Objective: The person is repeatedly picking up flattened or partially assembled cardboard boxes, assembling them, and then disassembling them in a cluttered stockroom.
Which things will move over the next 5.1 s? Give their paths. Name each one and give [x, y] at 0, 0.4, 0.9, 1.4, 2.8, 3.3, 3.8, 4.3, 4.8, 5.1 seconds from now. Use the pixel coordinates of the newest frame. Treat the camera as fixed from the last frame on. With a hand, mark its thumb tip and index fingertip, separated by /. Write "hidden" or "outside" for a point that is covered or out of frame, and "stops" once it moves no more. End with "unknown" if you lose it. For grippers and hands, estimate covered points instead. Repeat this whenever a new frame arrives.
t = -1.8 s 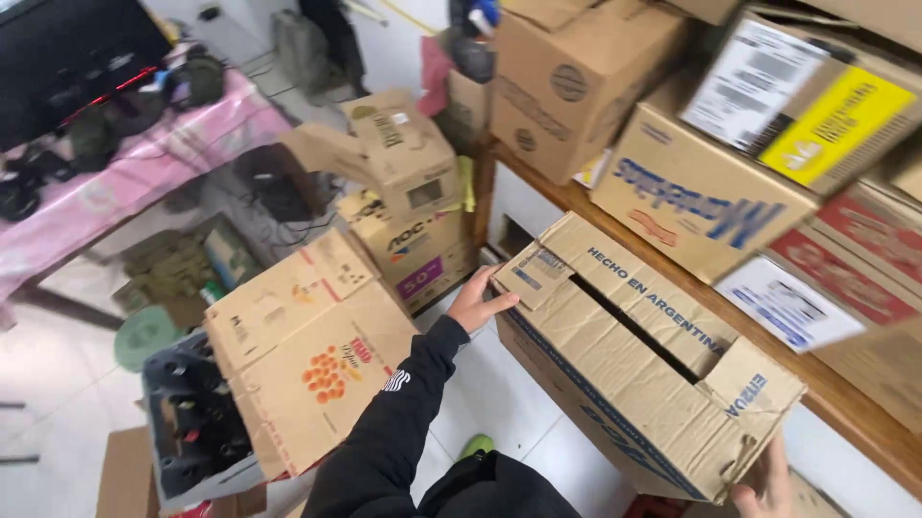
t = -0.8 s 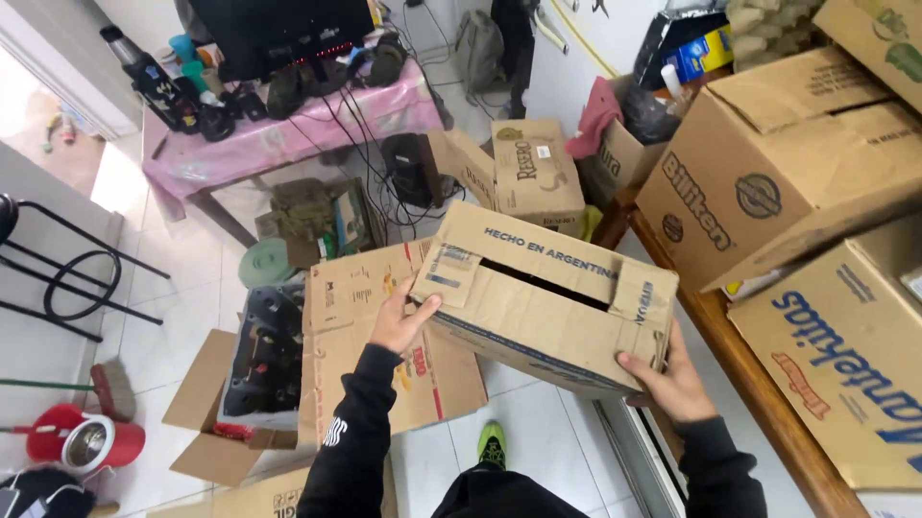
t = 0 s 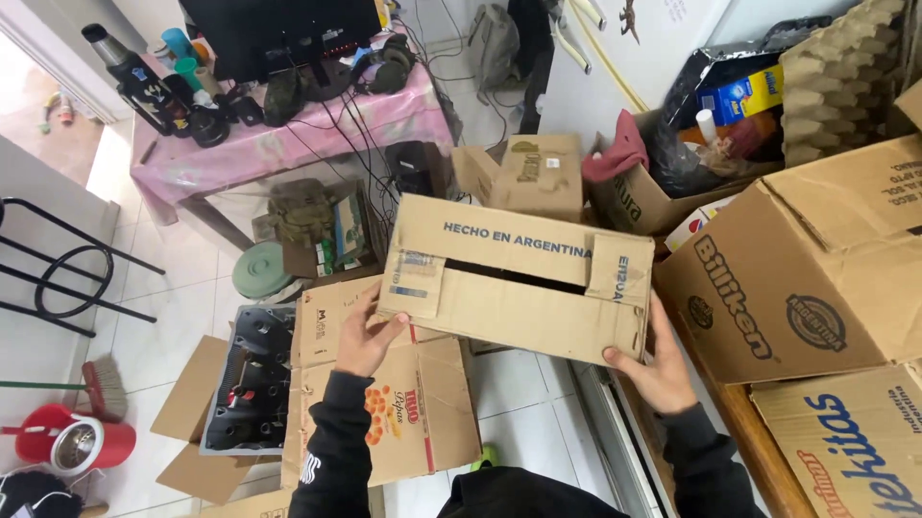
Ace detergent cardboard box: [516, 281] [512, 267] [509, 237] [518, 167] [543, 211] stops
Trio Pepas cardboard box: [386, 381] [386, 381] [386, 381] [386, 381] [386, 381] [386, 381] [393, 370] [388, 371] [383, 390] [380, 404]
left hand: [411, 315]/[389, 279] [409, 301]/[386, 266] [405, 267]/[385, 236] [419, 199]/[393, 169] [430, 341]/[410, 303] [389, 433]/[375, 406] [333, 439]/[318, 425] [328, 436]/[322, 434] [315, 452]/[305, 425] [274, 427]/[296, 417]
right hand: [598, 345]/[649, 281] [601, 326]/[646, 269] [597, 277]/[638, 230] [613, 154]/[641, 132] [558, 330]/[569, 315] [534, 412]/[538, 395] [474, 432]/[490, 418] [466, 422]/[483, 412] [459, 439]/[464, 417] [480, 441]/[473, 423]

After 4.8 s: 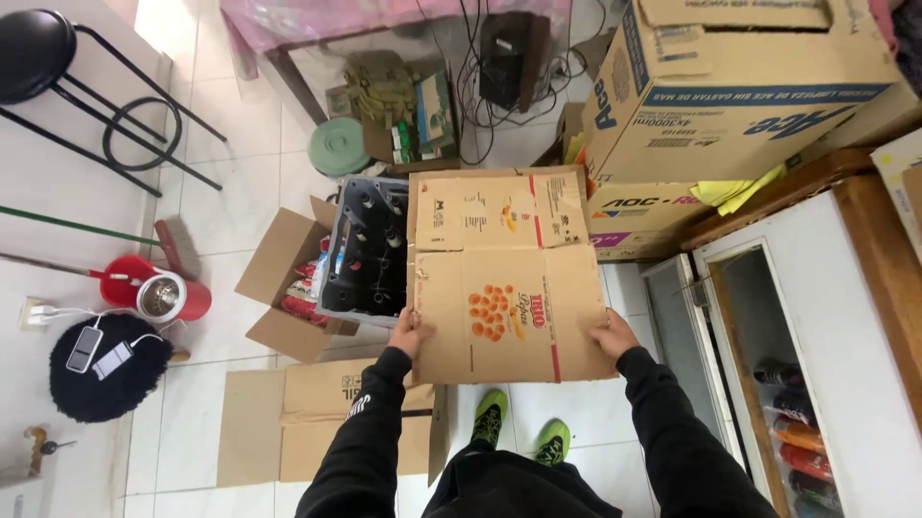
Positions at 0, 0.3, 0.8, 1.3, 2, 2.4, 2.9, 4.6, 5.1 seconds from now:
Trio Pepas cardboard box: [507, 276] [509, 290] [540, 335] [667, 412] outside outside outside outside outside
left hand: [434, 325]/[419, 301] [411, 295]/[425, 289] [432, 315]/[446, 310] [568, 355]/[601, 315] outside outside outside outside outside
right hand: [589, 332]/[589, 312] [604, 337]/[597, 320] [636, 390]/[628, 349] outside/[727, 500] outside outside outside unknown

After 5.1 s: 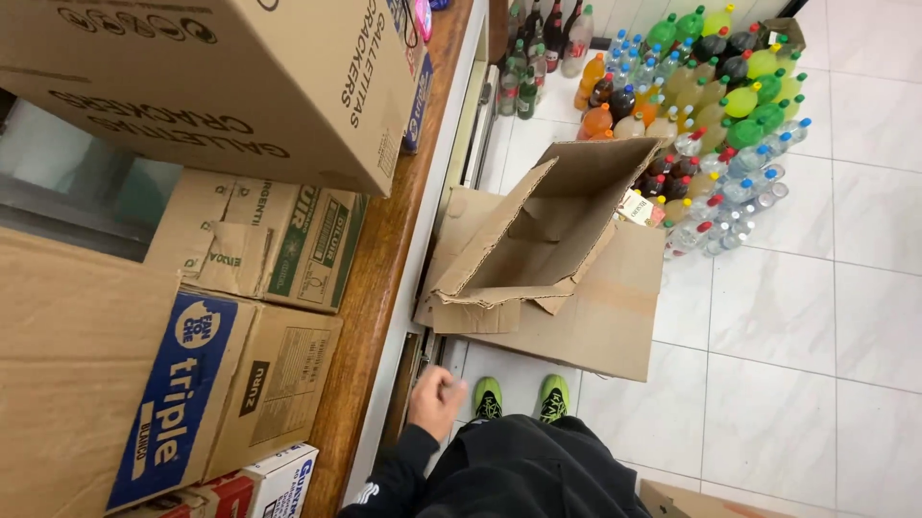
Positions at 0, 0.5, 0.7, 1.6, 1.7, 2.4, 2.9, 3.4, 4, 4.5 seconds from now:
Trio Pepas cardboard box: [540, 233] [540, 233] [540, 233] [545, 233] [543, 227] [556, 232] [575, 240] [568, 227] [570, 230] [577, 230]
left hand: [463, 381]/[448, 392] [473, 368]/[471, 373] [432, 315]/[425, 338] [476, 232]/[483, 212] [477, 224]/[481, 205] [481, 222]/[485, 212] [511, 189]/[531, 152] [505, 177]/[535, 135] [516, 174]/[537, 138] [533, 153]/[544, 137]

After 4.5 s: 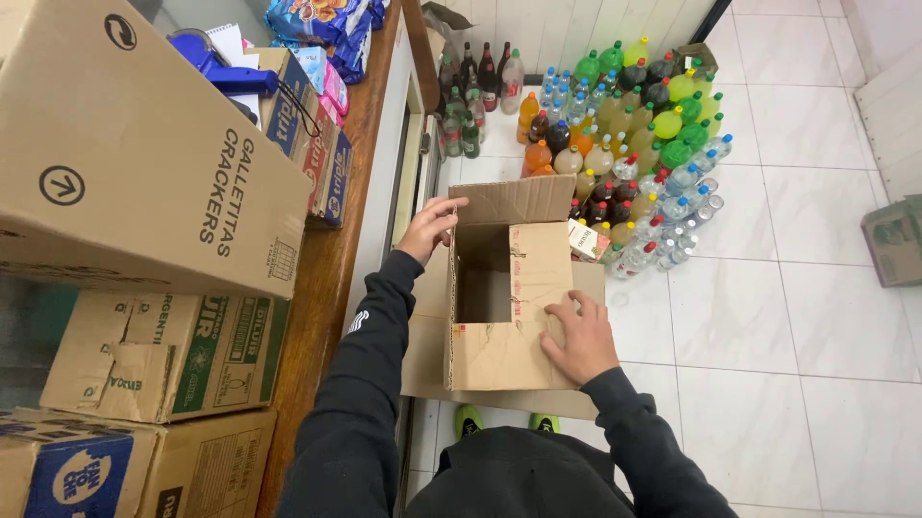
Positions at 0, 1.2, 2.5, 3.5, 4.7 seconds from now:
Trio Pepas cardboard box: [510, 288] [508, 294] [507, 295] [515, 305] [522, 261]
left hand: [456, 220]/[466, 201] [486, 232]/[472, 203] [506, 276]/[507, 257] [456, 247]/[451, 235] [441, 294]/[437, 267]
right hand: [544, 334]/[548, 308] [518, 269]/[538, 220] [524, 251]/[559, 224] [546, 262]/[566, 263] [563, 366]/[566, 312]

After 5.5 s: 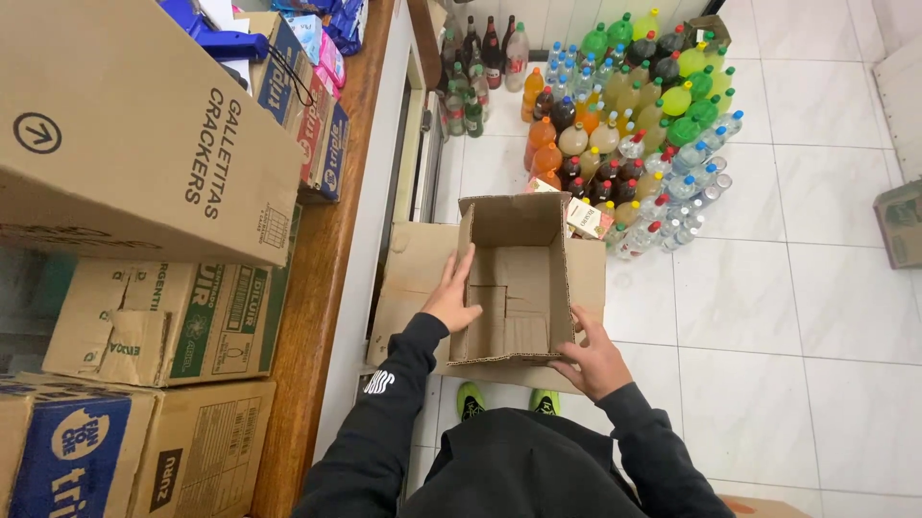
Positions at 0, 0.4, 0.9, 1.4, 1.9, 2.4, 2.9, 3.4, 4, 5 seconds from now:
left hand: [479, 312]/[472, 243] [466, 301]/[465, 239] [488, 307]/[481, 243] [490, 307]/[478, 247] [516, 313]/[507, 269] [520, 302]/[505, 272] [500, 193]/[473, 199] [493, 249]/[496, 231] [498, 273]/[499, 255] [481, 366]/[439, 336]
right hand: [551, 360]/[556, 346] [546, 378]/[555, 369] [526, 317]/[530, 282] [484, 312]/[509, 279] [506, 261]/[540, 223] [515, 253]/[542, 219] [537, 228]/[562, 212] [564, 220]/[575, 212] [525, 255]/[557, 225] [531, 253]/[556, 213]

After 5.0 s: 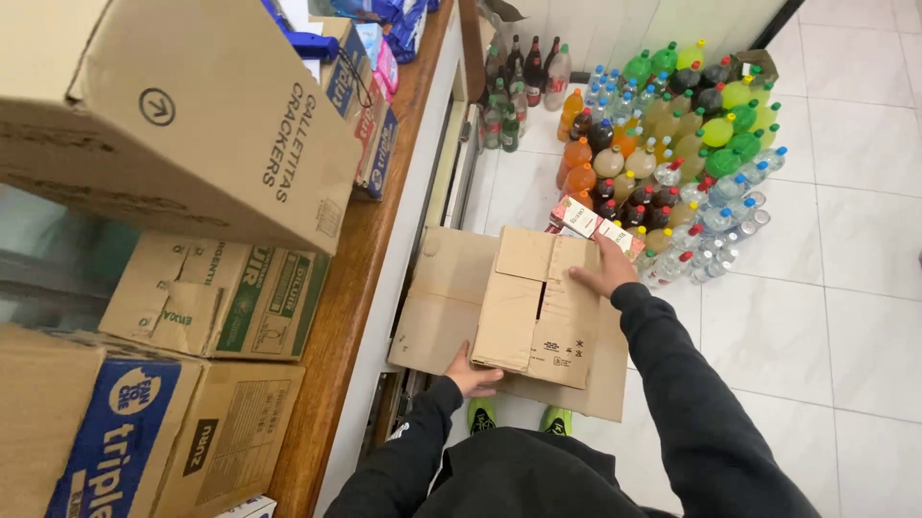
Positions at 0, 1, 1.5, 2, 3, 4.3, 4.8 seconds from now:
Trio Pepas cardboard box: [539, 307] [480, 364] outside outside hidden outside outside
left hand: [507, 376]/[466, 342] [430, 450]/[407, 432] outside outside unknown
right hand: [568, 268]/[596, 231] [523, 311]/[530, 307] outside/[384, 513] outside unknown

